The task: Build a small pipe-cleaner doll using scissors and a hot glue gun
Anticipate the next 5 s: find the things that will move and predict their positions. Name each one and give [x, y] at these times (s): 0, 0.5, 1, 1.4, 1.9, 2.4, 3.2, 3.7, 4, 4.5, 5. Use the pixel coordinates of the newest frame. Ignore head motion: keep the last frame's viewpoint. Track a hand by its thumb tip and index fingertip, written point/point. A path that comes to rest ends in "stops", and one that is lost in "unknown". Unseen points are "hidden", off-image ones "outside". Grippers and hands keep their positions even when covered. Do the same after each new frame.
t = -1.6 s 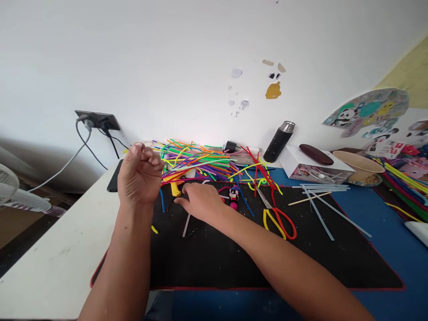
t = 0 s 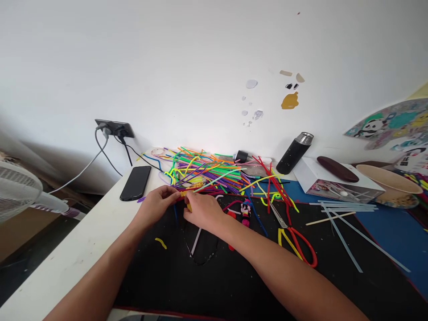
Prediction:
yellow hot glue gun: [187, 200] [184, 199] [187, 203] [190, 201] [190, 195] [188, 199] [199, 205] [204, 198] [226, 181] [241, 183] [242, 185]
long red pipe cleaner: hidden [176, 201] [168, 212] [181, 217] [177, 219] [150, 235] [197, 177] stops
bunch of purple pipe cleaners: [171, 193] [171, 189] [178, 185] [166, 186] stops
left hand: [186, 193]/[179, 194] [186, 181]/[180, 183] [185, 179]/[180, 180] [175, 172]/[171, 173] [168, 232]/[166, 238] [168, 234]/[165, 238] [161, 178]/[161, 183] unknown
right hand: [186, 209]/[186, 202] [187, 210]/[185, 204] [191, 214]/[191, 208] [198, 209]/[199, 205] [195, 201]/[197, 199] [192, 211]/[194, 207] [203, 220]/[206, 217] [209, 208]/[214, 207] [236, 187]/[234, 186] [253, 193]/[240, 181] [243, 205]/[236, 189]

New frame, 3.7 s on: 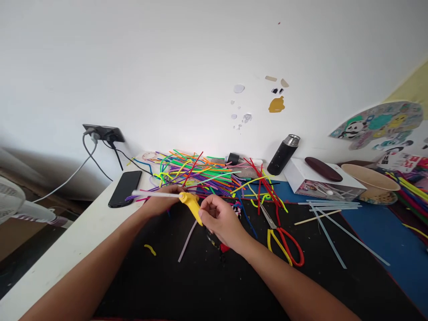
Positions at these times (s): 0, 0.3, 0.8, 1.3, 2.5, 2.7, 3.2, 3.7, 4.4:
yellow hot glue gun: [191, 203] [212, 186] [224, 187] [227, 189] [251, 198] [255, 198] [245, 209] stops
small pale pink pipe-cleaner piece: hidden hidden hidden hidden [219, 201] [214, 201] stops
right hand: [196, 212]/[202, 211] [222, 191]/[221, 190] [237, 197]/[226, 185] [228, 208]/[223, 193] [249, 202]/[236, 203] [252, 203]/[240, 205] [242, 213]/[237, 229] [242, 215]/[246, 236] [242, 215]/[248, 239]

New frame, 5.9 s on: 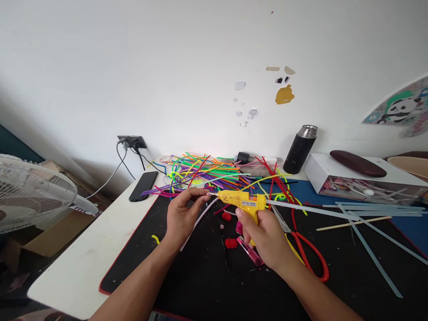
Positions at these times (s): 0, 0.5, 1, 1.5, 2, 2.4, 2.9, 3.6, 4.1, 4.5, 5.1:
yellow hot glue gun: [245, 203] [245, 204] [245, 205] [240, 205] [201, 218] [186, 233] [191, 240] stops
small pale pink pipe-cleaner piece: [211, 193] [208, 192] [209, 192] [181, 177] [158, 171] [178, 177] [207, 195] [233, 201] [239, 199] [242, 200] [242, 201]
left hand: [208, 196]/[208, 195] [208, 195]/[207, 194] [207, 194]/[207, 194] [182, 178]/[180, 178] [160, 170]/[160, 172] [178, 179]/[179, 178] [207, 194]/[207, 194] [233, 201]/[234, 201] [240, 200]/[243, 197] [243, 202]/[247, 199] [242, 201]/[241, 200]
right hand: [235, 207]/[246, 236] [235, 206]/[246, 235] [234, 209]/[245, 234] [231, 210]/[238, 228] [201, 227]/[208, 224] [186, 242]/[192, 228] [205, 198]/[204, 203] [237, 200]/[234, 203] [242, 200]/[240, 203] [244, 199]/[246, 205] [246, 199]/[249, 206]

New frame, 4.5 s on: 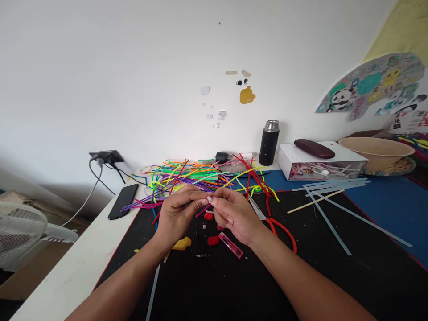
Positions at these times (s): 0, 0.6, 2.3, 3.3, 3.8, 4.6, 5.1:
small pale pink pipe-cleaner piece: [209, 199] [209, 200] [217, 192] [212, 197] [207, 201] [206, 204] [206, 204]
small red pipe-cleaner coil: [208, 216] [208, 216] hidden [197, 201] [192, 200] [198, 203] [198, 204]
right hand: [209, 198]/[214, 203] [210, 198]/[217, 203] [216, 192]/[223, 197] [211, 196]/[218, 201] [206, 201]/[214, 204] [210, 206]/[212, 209] [209, 208]/[212, 210]

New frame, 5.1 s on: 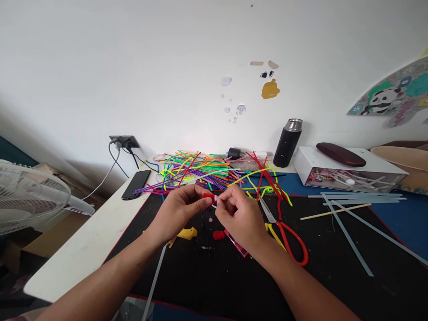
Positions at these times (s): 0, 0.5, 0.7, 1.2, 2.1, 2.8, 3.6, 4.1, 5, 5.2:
right hand: [219, 202]/[222, 205] [217, 199]/[216, 203] [215, 199]/[213, 198] [214, 201]/[211, 200] [214, 202]/[214, 204] [219, 196]/[216, 196] [213, 201]/[212, 202] stops

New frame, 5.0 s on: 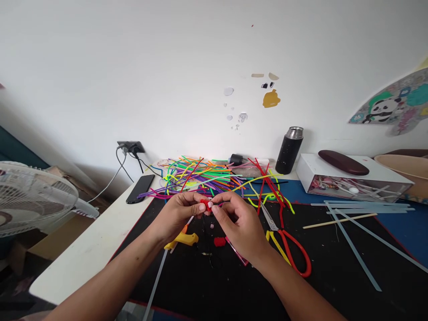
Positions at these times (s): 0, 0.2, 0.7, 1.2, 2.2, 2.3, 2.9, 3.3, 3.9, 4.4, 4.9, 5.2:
small pale pink pipe-cleaner piece: [210, 204] [210, 204] [210, 204] [210, 204] [212, 203] [212, 202] [212, 203] [210, 205] [209, 203] [208, 203] [209, 206] [194, 202]
small red pipe-cleaner coil: [205, 204] [204, 204] [205, 204] [204, 205] [205, 204] [206, 203] [206, 204] [205, 205] [202, 203] [201, 203] [203, 206] [192, 206]
left hand: [212, 209]/[209, 205] [211, 207]/[209, 205] [210, 207]/[209, 205] [209, 205]/[209, 205] [211, 204]/[208, 202] [211, 205]/[209, 203] [212, 207]/[210, 204] [211, 210]/[209, 207] [208, 207]/[206, 204] [207, 210]/[204, 204] [209, 213]/[206, 205] [195, 204]/[197, 204]

